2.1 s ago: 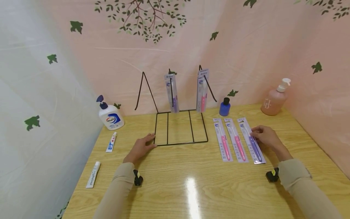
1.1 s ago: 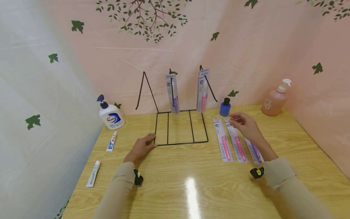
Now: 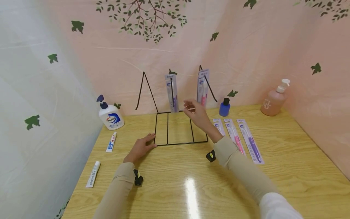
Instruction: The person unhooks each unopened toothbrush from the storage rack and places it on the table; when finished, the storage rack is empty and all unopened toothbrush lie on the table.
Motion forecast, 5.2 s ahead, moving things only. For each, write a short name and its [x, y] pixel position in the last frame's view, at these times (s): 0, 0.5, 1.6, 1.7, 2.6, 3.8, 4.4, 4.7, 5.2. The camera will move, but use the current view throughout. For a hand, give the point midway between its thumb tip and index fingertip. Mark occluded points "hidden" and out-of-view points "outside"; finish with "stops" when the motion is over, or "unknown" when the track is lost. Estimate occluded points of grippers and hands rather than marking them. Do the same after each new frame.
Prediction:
packaged purple toothbrush: [172, 94] [172, 94] [172, 97] [173, 98] [176, 107] [181, 121] [182, 126] [188, 128] [206, 128]
right hand: [184, 106] [180, 96] [176, 94] [177, 94] [180, 103] [184, 117] [186, 123] [192, 124] [211, 123]

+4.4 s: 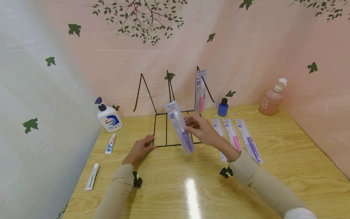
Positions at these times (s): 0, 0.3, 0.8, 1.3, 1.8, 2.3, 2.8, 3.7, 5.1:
packaged purple toothbrush: [180, 127] [186, 129] [205, 129] [223, 130] [238, 130] [256, 130] [264, 137] [262, 140] [257, 139]
right hand: [184, 124] [190, 125] [209, 124] [227, 123] [242, 122] [259, 121] [265, 128] [261, 131] [235, 108]

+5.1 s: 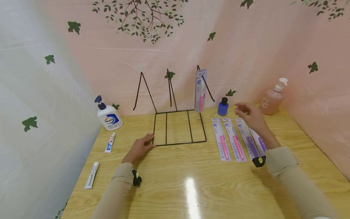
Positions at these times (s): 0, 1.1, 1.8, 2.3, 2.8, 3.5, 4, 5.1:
packaged pink toothbrush: [201, 92] [201, 92] [201, 94] [203, 100] [206, 104] [209, 109] [211, 112] [216, 122]
right hand: [236, 108] [205, 92] [205, 94] [208, 97] [211, 100] [214, 105] [216, 110] [222, 120]

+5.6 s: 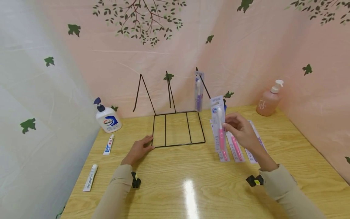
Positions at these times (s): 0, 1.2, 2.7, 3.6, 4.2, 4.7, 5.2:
packaged pink toothbrush: [219, 124] [259, 127] [273, 141] stops
right hand: [224, 122] [262, 122] [272, 132] [273, 136] [267, 123] [243, 107] [219, 99]

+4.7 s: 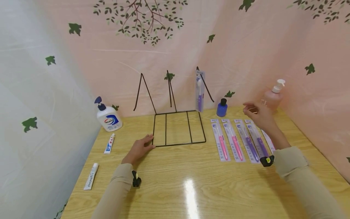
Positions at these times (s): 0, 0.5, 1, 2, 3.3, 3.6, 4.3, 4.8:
packaged purple toothbrush: [200, 92] [200, 92] [200, 92] [200, 96] [204, 105] [205, 107] [209, 114] [211, 118]
right hand: [244, 107] [220, 99] [207, 91] [204, 88] [208, 96] [210, 99] [214, 106] [216, 110]

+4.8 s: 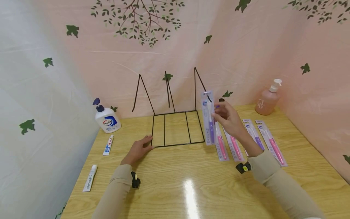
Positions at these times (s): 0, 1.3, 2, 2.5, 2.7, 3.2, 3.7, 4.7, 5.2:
packaged purple toothbrush: [209, 118] [213, 123] [221, 125] [232, 126] [237, 126] [254, 127] [272, 128] [290, 139] hidden
right hand: [214, 110] [218, 115] [226, 117] [237, 117] [243, 118] [259, 118] [276, 117] [285, 125] unknown

